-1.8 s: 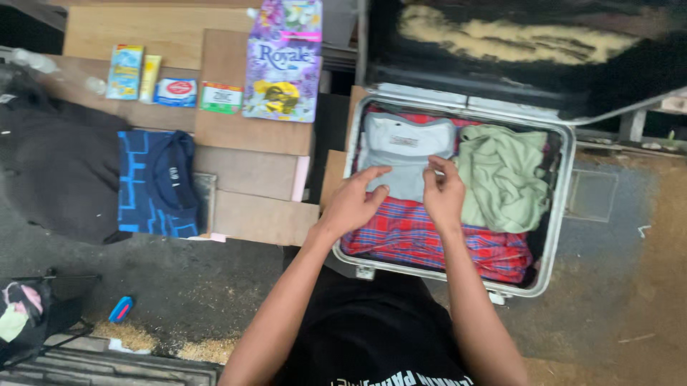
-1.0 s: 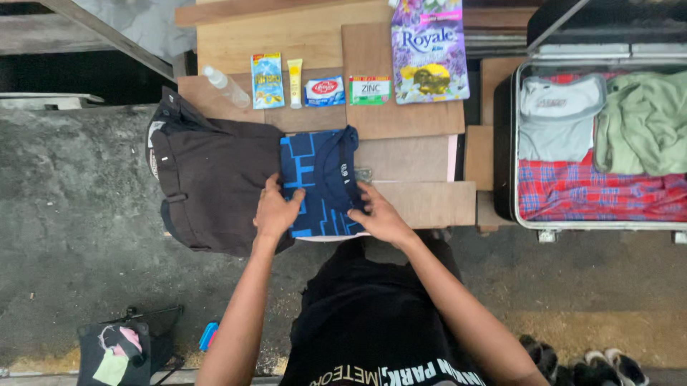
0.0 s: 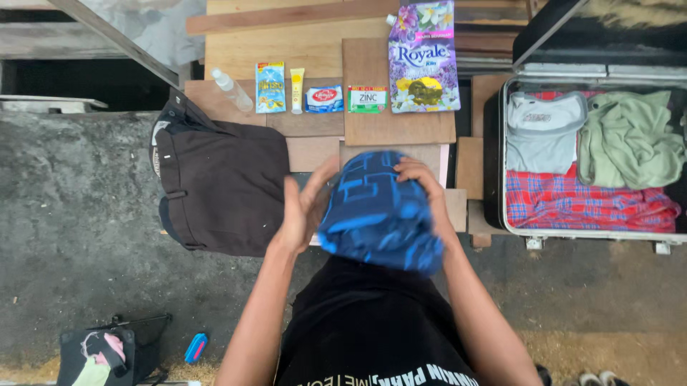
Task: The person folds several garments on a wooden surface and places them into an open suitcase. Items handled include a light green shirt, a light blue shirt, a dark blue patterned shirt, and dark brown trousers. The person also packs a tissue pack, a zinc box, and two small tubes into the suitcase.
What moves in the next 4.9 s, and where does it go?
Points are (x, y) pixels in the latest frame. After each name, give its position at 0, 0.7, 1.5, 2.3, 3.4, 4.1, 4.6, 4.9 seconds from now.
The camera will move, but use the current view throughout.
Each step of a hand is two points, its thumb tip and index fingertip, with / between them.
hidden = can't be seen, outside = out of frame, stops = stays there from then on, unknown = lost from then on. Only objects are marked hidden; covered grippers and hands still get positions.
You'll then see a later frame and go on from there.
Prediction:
dark blue patterned shirt: (380, 212) (431, 195) (402, 185) (383, 181) (347, 183) (295, 183) (304, 186) (304, 186)
left hand: (287, 174)/(334, 159) (412, 216)/(401, 180) (365, 192)/(363, 180) (369, 200)/(352, 169) (295, 203)/(287, 177) (182, 189)/(180, 170) (213, 180)/(204, 154) (212, 180)/(207, 155)
right hand: (395, 196)/(399, 178) (464, 196)/(439, 191) (441, 188)/(438, 167) (387, 195)/(391, 172) (334, 192)/(344, 168) (301, 186)/(308, 161) (281, 168)/(297, 142) (233, 185)/(235, 156)

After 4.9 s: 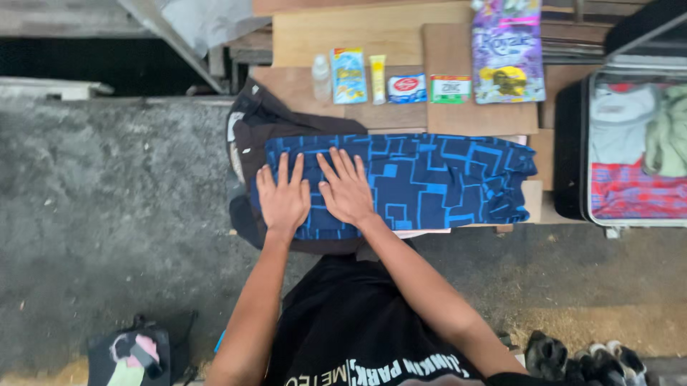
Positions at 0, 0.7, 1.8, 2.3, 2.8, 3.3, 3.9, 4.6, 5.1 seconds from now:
dark blue patterned shirt: (397, 184) (397, 184) (397, 184) (397, 184) (397, 194) (413, 195) (389, 194) (365, 189) (362, 187)
left hand: (305, 181)/(300, 155) (304, 181)/(301, 156) (305, 182)/(297, 157) (297, 181)/(290, 156) (478, 199)/(475, 187) (524, 204)/(494, 174) (490, 188)/(479, 174) (392, 166)/(404, 169) (413, 188)/(408, 174)
right hand: (323, 186)/(325, 155) (366, 194)/(367, 167) (462, 189)/(469, 163) (468, 197)/(476, 174) (509, 173)/(524, 167) (521, 180)/(518, 176) (506, 188)/(492, 189) (443, 204)/(449, 171) (431, 199)/(441, 168)

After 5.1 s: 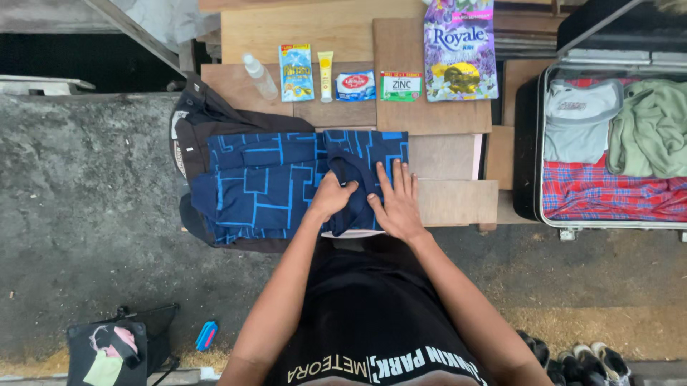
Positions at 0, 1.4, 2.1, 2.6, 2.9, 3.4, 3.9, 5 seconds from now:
dark blue patterned shirt: (303, 182) (287, 183) (230, 186) (241, 181) (242, 179) (242, 181) (248, 181) (407, 210)
left hand: (356, 184)/(353, 170) (332, 180)/(319, 159) (208, 184)/(187, 156) (232, 188)/(184, 148) (217, 182)/(179, 156) (262, 195)/(244, 168) (260, 194)/(242, 167) (320, 224)/(350, 209)
right hand: (371, 195)/(381, 163) (336, 175)/(344, 148) (229, 188)/(233, 166) (267, 183)/(270, 156) (272, 176)/(293, 148) (254, 169)/(261, 124) (260, 159)/(293, 146) (456, 225)/(445, 198)

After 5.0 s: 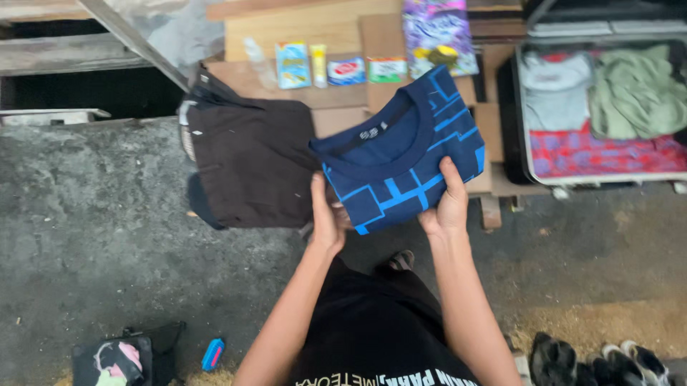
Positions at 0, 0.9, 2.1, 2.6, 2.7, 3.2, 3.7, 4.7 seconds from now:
dark blue patterned shirt: (399, 155) (526, 234) (619, 157) (565, 148) (562, 149) (567, 152) stops
left hand: (318, 173)/(348, 169) (490, 240)/(480, 215) (583, 166)/(556, 134) (532, 162)/(518, 134) (538, 158)/(521, 130) (554, 173)/(538, 145) (546, 177)/(535, 146) (533, 137)/(526, 127)
right hand: (444, 157)/(434, 141) (612, 236)/(560, 220) (637, 162)/(645, 145) (577, 149)/(578, 131) (570, 149)/(574, 132) (605, 142)/(610, 123) (574, 154)/(579, 126) (557, 139)/(549, 138)

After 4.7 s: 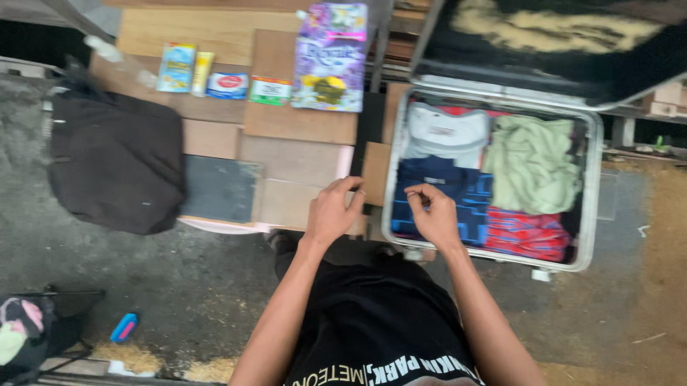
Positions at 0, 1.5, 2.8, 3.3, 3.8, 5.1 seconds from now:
dark brown trousers: (118, 159) (112, 156) (264, 183) (263, 182) (258, 185) (303, 196)
left hand: (362, 191)/(362, 179) (72, 146)/(63, 157) (231, 206)/(188, 194) (230, 233)/(198, 219) (253, 245)/(233, 211) (232, 165)/(223, 155)
right hand: (412, 194)/(409, 191) (154, 171)/(167, 156) (302, 200)/(334, 180) (288, 222)/(312, 189) (283, 219)/(296, 195) (341, 190)/(365, 184)

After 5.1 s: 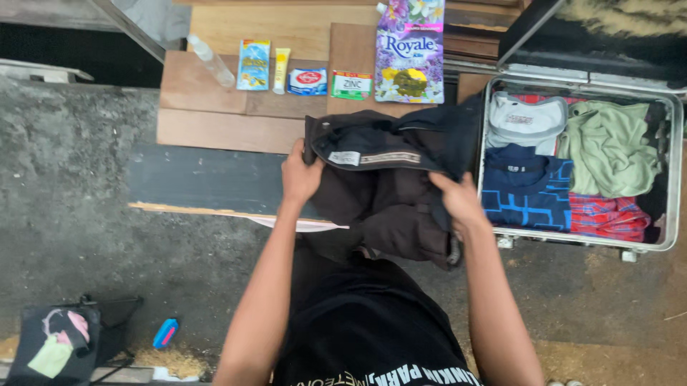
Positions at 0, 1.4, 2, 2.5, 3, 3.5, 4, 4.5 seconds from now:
dark brown trousers: (386, 182) (325, 165) (318, 161) (320, 163) (307, 156) (296, 156) stops
left hand: (323, 153)/(310, 144) (284, 178)/(261, 150) (162, 159)/(162, 128) (140, 158)/(131, 131) (160, 149)/(133, 141) (158, 150)/(144, 128) (180, 151)/(166, 127) (215, 155)/(204, 129)
right hand: (435, 174)/(449, 167) (402, 164)/(410, 158) (441, 160)/(447, 152) (446, 156)/(461, 152) (239, 165)/(246, 138) (190, 170)/(191, 140) (212, 169)/(215, 140) (359, 148)/(381, 131)

